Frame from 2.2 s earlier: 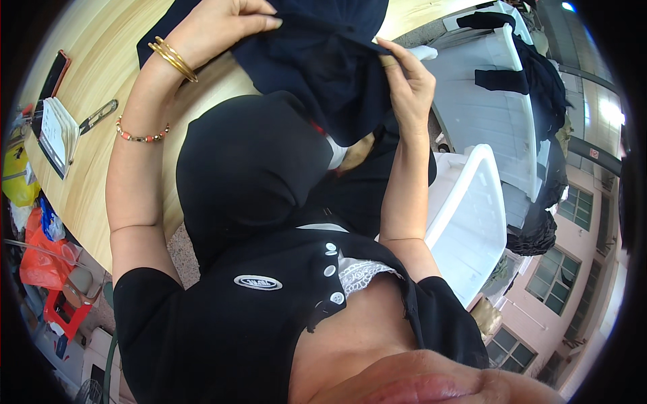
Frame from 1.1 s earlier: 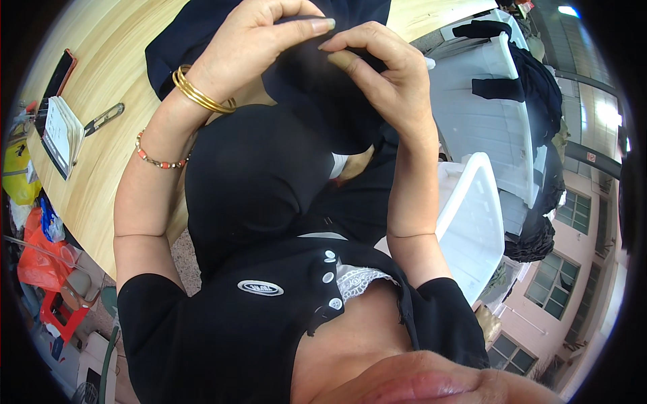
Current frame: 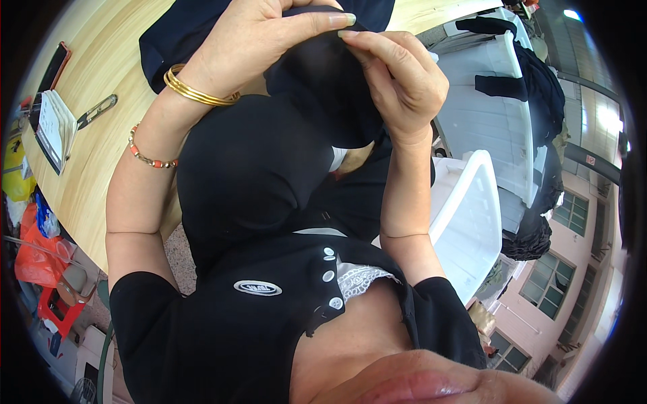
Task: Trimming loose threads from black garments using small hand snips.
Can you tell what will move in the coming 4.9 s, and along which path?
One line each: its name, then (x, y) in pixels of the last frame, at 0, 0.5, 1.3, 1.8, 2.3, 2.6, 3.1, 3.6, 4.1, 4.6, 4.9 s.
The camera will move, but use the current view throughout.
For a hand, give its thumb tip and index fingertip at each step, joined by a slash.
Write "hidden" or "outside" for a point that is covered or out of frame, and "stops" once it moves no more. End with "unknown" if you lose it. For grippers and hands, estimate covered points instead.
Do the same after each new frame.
dark navy garment: (323, 79) (317, 77) (346, 84) (370, 84) (391, 74) (409, 81) (436, 96) (450, 108) (456, 106) (473, 107) (493, 120)
left hand: (345, 19)/(353, 23) (342, 43)/(345, 21) (323, 44)/(333, 33) (312, 44)/(328, 33) (313, 49)/(327, 40) (307, 47)/(322, 37) (302, 37)/(322, 25) (305, 42)/(326, 31) (304, 37)/(319, 26) (298, 26)/(313, 13) (304, 28)/(324, 21)
right hand: (349, 46)/(346, 35) (360, 33)/(361, 14) (356, 48)/(356, 29) (343, 54)/(352, 39) (346, 60)/(344, 47) (336, 63)/(341, 51) (351, 48)/(352, 35) (343, 50)/(355, 38) (338, 45)/(352, 37) (340, 32)/(353, 28) (348, 41)/(367, 32)

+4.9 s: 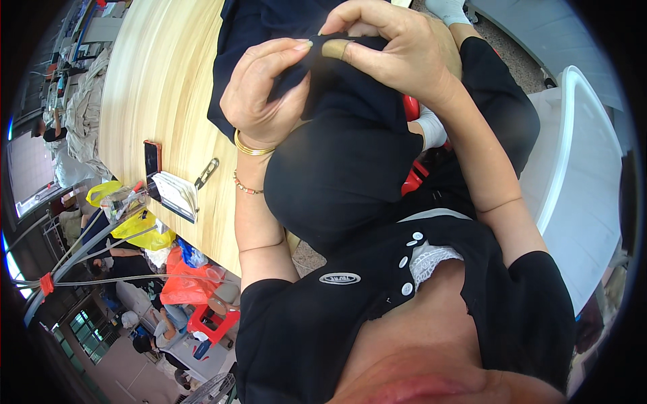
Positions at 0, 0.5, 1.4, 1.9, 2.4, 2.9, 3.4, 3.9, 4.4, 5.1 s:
dark navy garment: (344, 91) (322, 93) (360, 68) (310, 80) hidden outside stops
dark navy garment: (233, 45) (233, 45) (233, 45) (233, 45) (271, 39) (267, 46) (290, 53) (287, 89) (313, 80) (326, 52)
left hand: (300, 55)/(300, 46) (298, 61)/(294, 51) (292, 70)/(301, 59) (261, 46)/(267, 37) (255, 63)/(229, 53) (266, 28)/(279, 15) (297, 23)/(294, 21) (298, 73)/(311, 55) (329, 42)/(331, 34) (328, 36)/(326, 31)
right hand: (324, 51)/(326, 35) (320, 57)/(322, 44) (329, 45)/(324, 40) (357, 77)/(329, 53) unknown

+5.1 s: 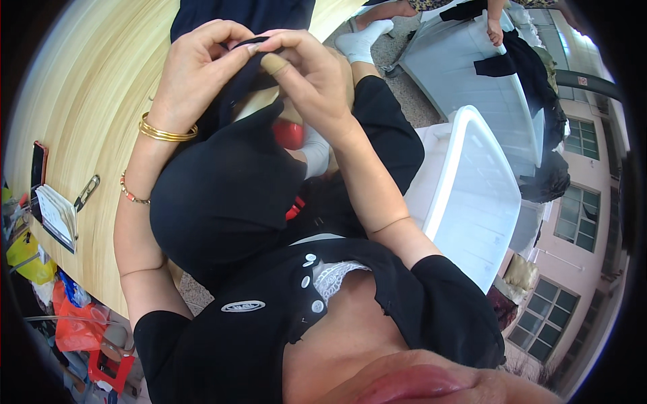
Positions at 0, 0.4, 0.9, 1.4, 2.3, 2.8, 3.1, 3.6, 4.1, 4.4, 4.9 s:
dark navy garment: (243, 66) (248, 75) (250, 75) (249, 79) (245, 74) (243, 81) (240, 80) (242, 80) (252, 80) stops
left hand: (250, 49)/(249, 44) (253, 46)/(264, 42) (259, 45)/(271, 40) (248, 44)/(262, 41) (239, 39)/(247, 35) (251, 48)/(256, 42) (246, 41)/(258, 38) (249, 38)/(262, 37) (256, 50)/(263, 45) (252, 48)/(259, 40) (257, 54)/(266, 42)
right hand: (268, 63)/(265, 49) (276, 65)/(278, 46) (284, 56)/(283, 49) (279, 57)/(269, 46) (277, 72)/(271, 63) (280, 69)/(273, 58) (269, 65)/(262, 56) (277, 74)/(268, 65) (286, 66)/(277, 60) (285, 62)/(277, 57) (280, 59)/(278, 54)

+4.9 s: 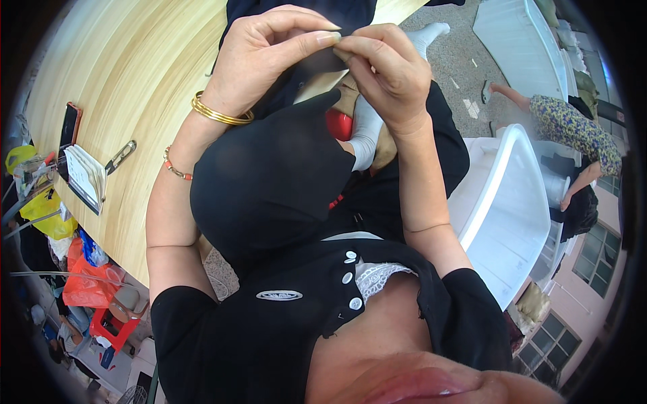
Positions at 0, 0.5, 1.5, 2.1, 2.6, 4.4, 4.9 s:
dark navy garment: (308, 66) (304, 65) (318, 59) outside outside (297, 55) (301, 49)
left hand: (319, 40)/(328, 29) (317, 37)/(327, 25) (325, 38)/(334, 25) (302, 38)/(313, 29) (310, 59)/(306, 34) (311, 50)/(318, 35) (308, 39)/(311, 24)
right hand: (342, 49)/(341, 43) (350, 44)/(348, 37) (361, 45)/(358, 40) (341, 49)/(334, 41) (334, 43)/(330, 37) (338, 51)/(346, 35) (328, 46)/(339, 36)

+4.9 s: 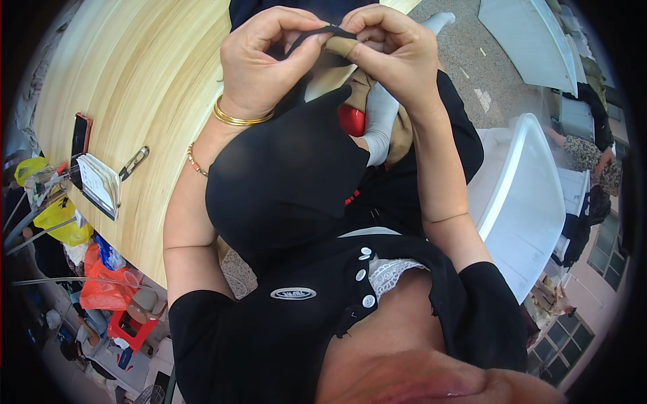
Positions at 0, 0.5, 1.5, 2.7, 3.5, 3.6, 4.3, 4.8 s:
dark navy garment: (308, 48) (323, 49) outside outside outside outside (318, 45) (317, 72)
left hand: (314, 39)/(316, 24) (325, 39)/(323, 26) (256, 49)/(250, 52) (250, 26)/(255, 20) (253, 19)/(256, 14) (253, 15)/(256, 9) (310, 15)/(303, 7) (315, 18)/(303, 22)
right hand: (335, 44)/(345, 33) (356, 36)/(356, 22) (297, 67)/(286, 57) (290, 49)/(289, 39) (285, 30)/(288, 25) (289, 28)/(291, 21) (346, 46)/(344, 37) (384, 63)/(388, 47)

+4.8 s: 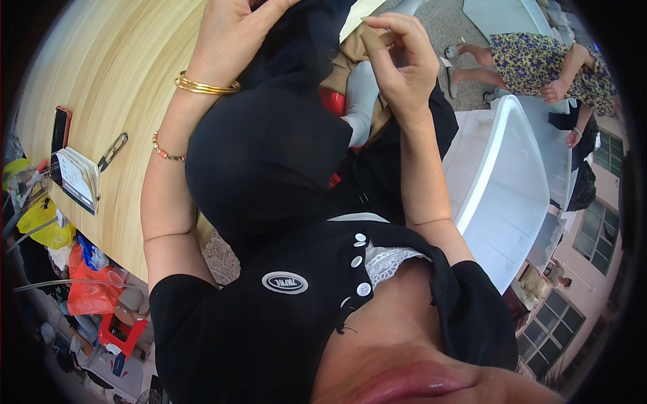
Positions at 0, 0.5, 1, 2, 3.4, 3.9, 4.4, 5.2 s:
left hand: outside outside/(290, 2) (301, 8)/(299, 4) (304, 8)/(307, 7) (299, 10)/(303, 2) (299, 11)/(307, 4) (305, 15)/(310, 4) (307, 18)/(310, 4)
right hand: (365, 38)/(369, 22) (326, 52)/(314, 42) (328, 44)/(318, 30) (335, 24)/(326, 12) (331, 15)/(329, 4) (340, 24)/(332, 11) (338, 23)/(329, 12) (327, 19)/outside

